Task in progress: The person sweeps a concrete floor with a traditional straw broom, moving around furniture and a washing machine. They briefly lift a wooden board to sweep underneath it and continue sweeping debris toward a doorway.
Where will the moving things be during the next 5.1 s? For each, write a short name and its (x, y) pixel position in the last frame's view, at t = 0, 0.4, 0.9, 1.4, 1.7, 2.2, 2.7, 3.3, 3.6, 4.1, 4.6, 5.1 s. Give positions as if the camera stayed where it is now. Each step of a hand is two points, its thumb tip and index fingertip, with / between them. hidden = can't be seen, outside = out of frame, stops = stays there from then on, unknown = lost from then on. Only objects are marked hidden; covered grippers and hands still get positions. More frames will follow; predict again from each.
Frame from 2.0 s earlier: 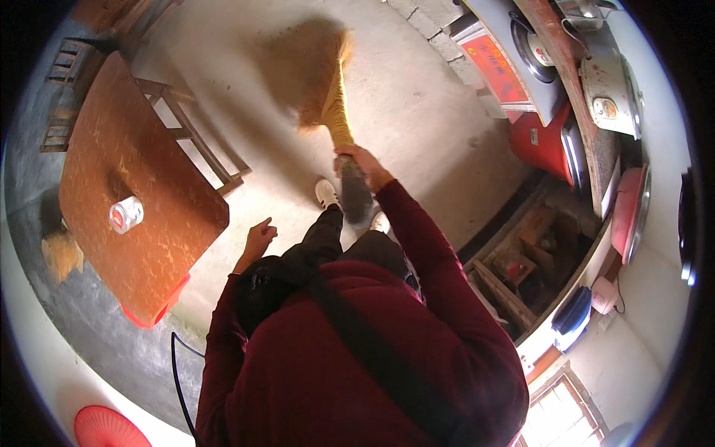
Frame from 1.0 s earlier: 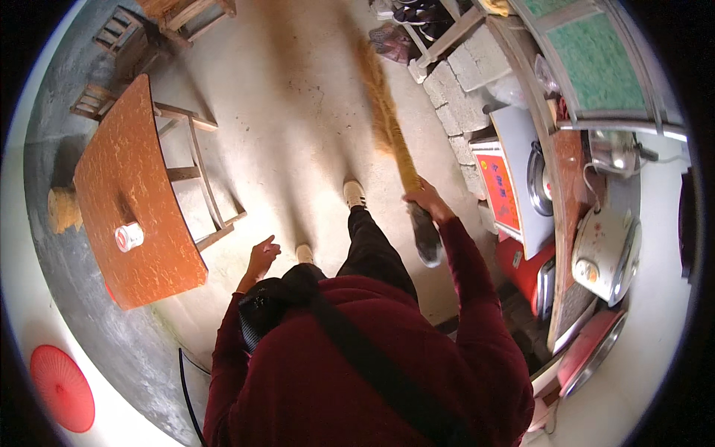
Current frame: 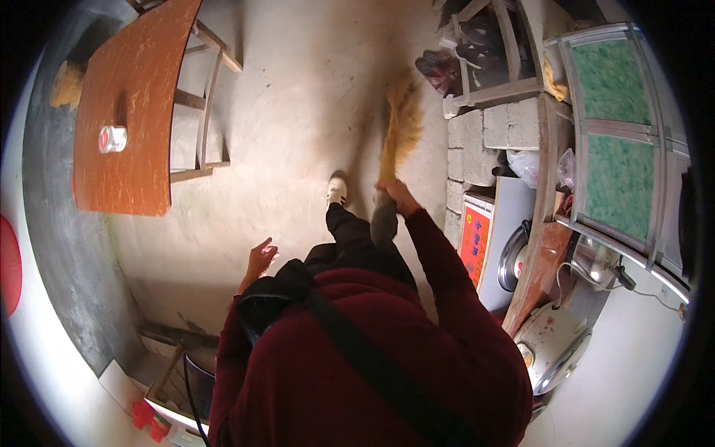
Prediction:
straw broom: (392, 151) (397, 149) (369, 189) (344, 225) (389, 149) (399, 160) (409, 116) (415, 84) (368, 99) (358, 48) (307, 39) outside
left hand: (275, 248)/(270, 239) (286, 275)/(278, 266) (302, 286)/(294, 277) (319, 287)/(310, 280) (342, 271)/(332, 265) (403, 201)/(395, 187) (644, 278)/(643, 255) (640, 232)/(622, 229) (526, 178)/(521, 180) (368, 72)/(367, 71) (350, 17)/(350, 13) outside
right hand: (379, 184)/(379, 188) (397, 188)/(396, 186) (394, 238)/(396, 232) (387, 233)/(383, 231) (420, 186)/(410, 172) (451, 170)/(444, 168) (447, 145)/(438, 136) (447, 113)/(440, 104) (407, 130)/(395, 119) (391, 70)/(387, 70) (341, 59)/(338, 59) outside

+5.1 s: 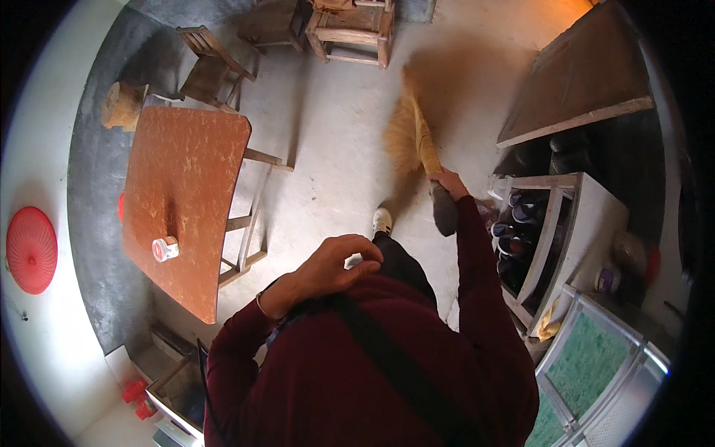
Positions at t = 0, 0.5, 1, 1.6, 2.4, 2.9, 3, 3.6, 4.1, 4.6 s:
straw broom: (425, 146) (419, 139) (411, 107) (373, 189) (365, 171) (365, 136) (375, 114) (366, 126) (380, 106) (407, 48)
left hand: (375, 268)/(378, 260) (408, 188)/(411, 181) (387, 74)/(395, 74) (399, 57)/(396, 62) (365, 60)/(363, 62) (360, 26)/(360, 29) (358, 20)/(357, 22) (350, 21)/(350, 23) (357, 19)/(357, 22) (336, 12)/(335, 14)
right hand: (427, 177)/(426, 173) (430, 161)/(427, 164) (393, 135)/(400, 137) (294, 202)/(325, 220) (296, 173)/(316, 187) (310, 126)/(315, 132) (324, 107)/(332, 115) (314, 113)/(319, 125) (322, 99)/(334, 112) (367, 44)/(374, 53)

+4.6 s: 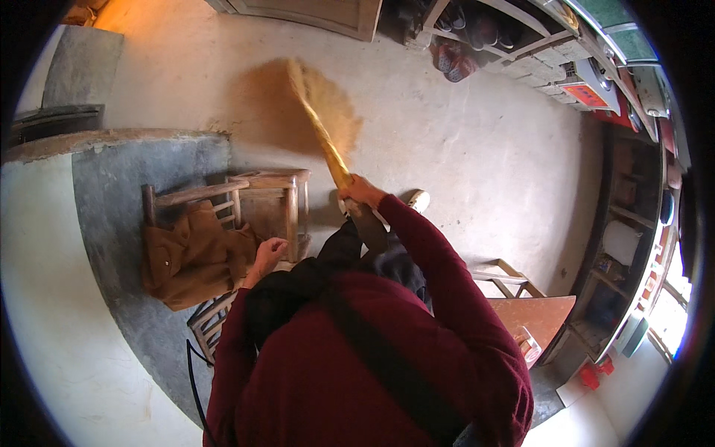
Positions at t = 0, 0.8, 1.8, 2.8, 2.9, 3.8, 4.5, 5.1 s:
straw broom: (330, 148) (354, 160) (450, 120) (443, 106) (438, 106) (420, 58) (361, 42) (328, 37)
wooden panel door: (307, 13) (307, 13) (307, 13) outside outside outside outside outside
left hand: (285, 245)/(285, 245) (293, 246)/(294, 246) (352, 1)/outside unknown
right hand: (340, 197)/(341, 186) (375, 212)/(375, 204) (447, 168)/(457, 160) (451, 163)/(458, 155) (451, 163)/(456, 152) (420, 94)/(427, 98) (369, 76)/(379, 75) (344, 63)/(352, 59)

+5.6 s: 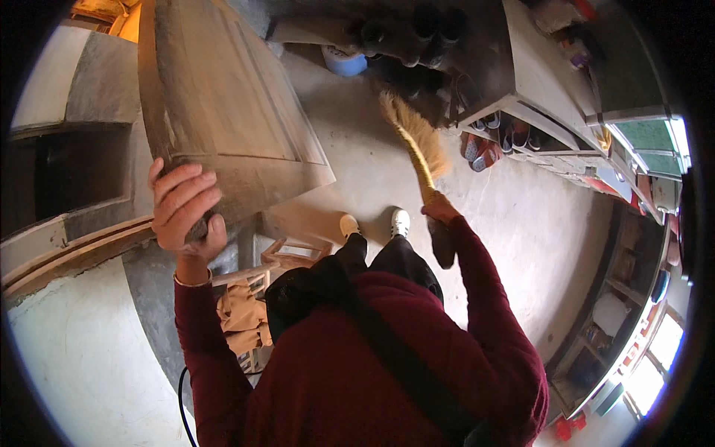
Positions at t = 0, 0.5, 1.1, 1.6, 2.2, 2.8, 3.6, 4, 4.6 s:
straw broom: (422, 170) (432, 192) (471, 236) (443, 226) (331, 183) (270, 169) (237, 86) (245, 85) (272, 157)
wooden panel door: (226, 112) (265, 92) (357, 62) (371, 74) outside stops
left hand: (219, 211)/(215, 191) (302, 137)/(307, 120) (491, 19)/(485, 7) (468, 75)/(482, 27) (243, 230)/(231, 216) (218, 262)/(208, 253) (301, 238)/(295, 237) (321, 222)/(314, 222) (376, 223)/(368, 224)
right hand: (423, 209)/(430, 199) (431, 238)/(436, 228) (470, 282)/(472, 276) (460, 280)/(466, 256) (364, 221)/(364, 211) (289, 187)/(293, 185) (265, 90)/(269, 90) (266, 83)/(271, 84) (300, 138)/(308, 136)

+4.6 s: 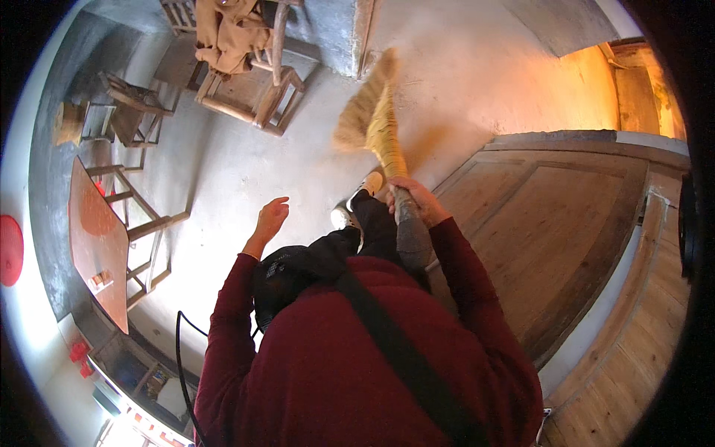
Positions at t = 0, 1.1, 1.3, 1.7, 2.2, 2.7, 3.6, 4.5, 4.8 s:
straw broom: (385, 143) (393, 179) (427, 161) (447, 128) (450, 126) (417, 126) (418, 106) (423, 75) (430, 40)
left hand: (287, 209)/(287, 200) (310, 220)/(309, 211) (307, 211)/(306, 202) (315, 215)/(313, 206) (326, 204)/(323, 193) (330, 171)/(330, 161) outside outside outside
right hand: (391, 180)/(390, 187) (424, 217)/(425, 223) (456, 199)/(455, 206) (452, 164)/(454, 165) (464, 161)/(467, 164) (435, 165)/(433, 169) (381, 129)/(381, 121) (390, 91)/(395, 92) (421, 64)/(422, 61)

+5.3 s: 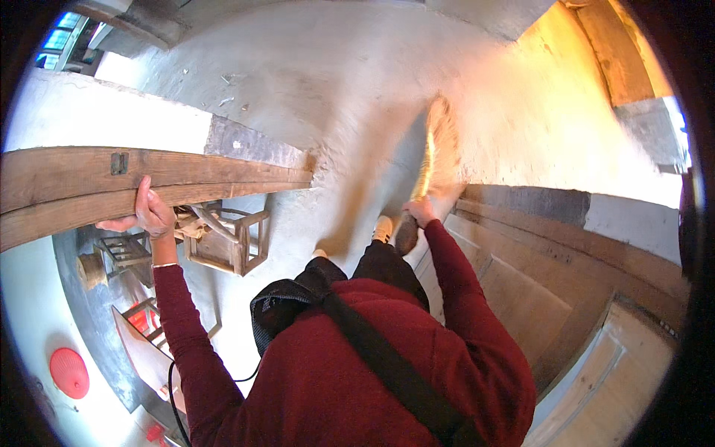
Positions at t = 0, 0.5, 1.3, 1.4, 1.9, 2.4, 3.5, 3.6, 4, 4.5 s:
straw broom: (428, 173) (408, 127) (330, 83) (359, 69) (308, 61) (379, 12) outside outside outside (380, 21)
left hand: (148, 188)/(145, 177) (149, 208)/(141, 198) (197, 259)/(182, 249) (202, 261)/(185, 251) (145, 225)/(119, 253) (135, 163)/(113, 230) (295, 83)/(275, 101) (330, 77)/(310, 86) (411, 75)/(400, 87) (463, 66)/(458, 76)
right hand: (403, 205)/(409, 197) (407, 175)/(411, 160) (349, 121)/(348, 109) (371, 106)/(371, 94) (327, 73)/(324, 74) (393, 34)/(393, 30) (339, 1)/(340, 1) (327, 1)/(330, 4) outside outside

